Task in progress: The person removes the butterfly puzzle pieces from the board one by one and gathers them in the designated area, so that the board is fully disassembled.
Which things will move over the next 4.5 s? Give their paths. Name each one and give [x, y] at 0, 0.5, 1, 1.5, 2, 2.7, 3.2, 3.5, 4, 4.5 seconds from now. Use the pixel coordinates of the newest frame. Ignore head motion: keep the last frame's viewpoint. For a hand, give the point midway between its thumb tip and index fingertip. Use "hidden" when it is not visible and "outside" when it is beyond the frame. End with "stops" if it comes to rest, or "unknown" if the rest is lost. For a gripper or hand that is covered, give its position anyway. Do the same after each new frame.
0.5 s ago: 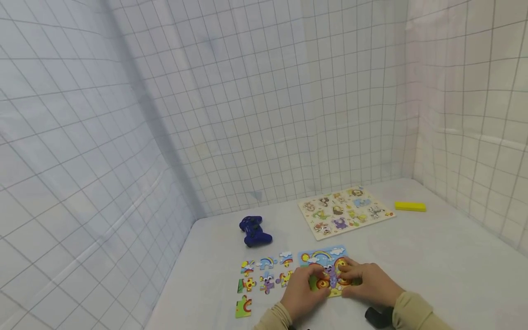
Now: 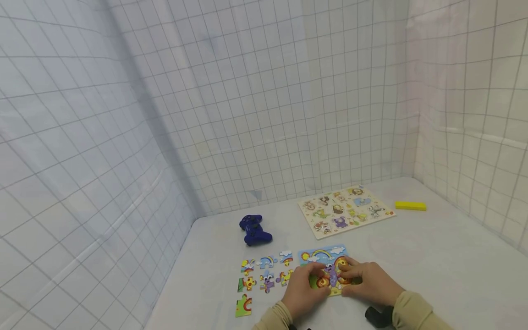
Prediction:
jigsaw piece with purple butterfly body: [328, 283] [327, 282] [320, 284] [269, 298] stops
left hand: [320, 277] [321, 276] [306, 276] [260, 291] [259, 296] [289, 276] [328, 272] [329, 271] [333, 271] [338, 273]
right hand: [330, 284] [330, 284] [330, 284] [329, 284] [330, 284] [330, 284] [330, 275] [335, 275] stops

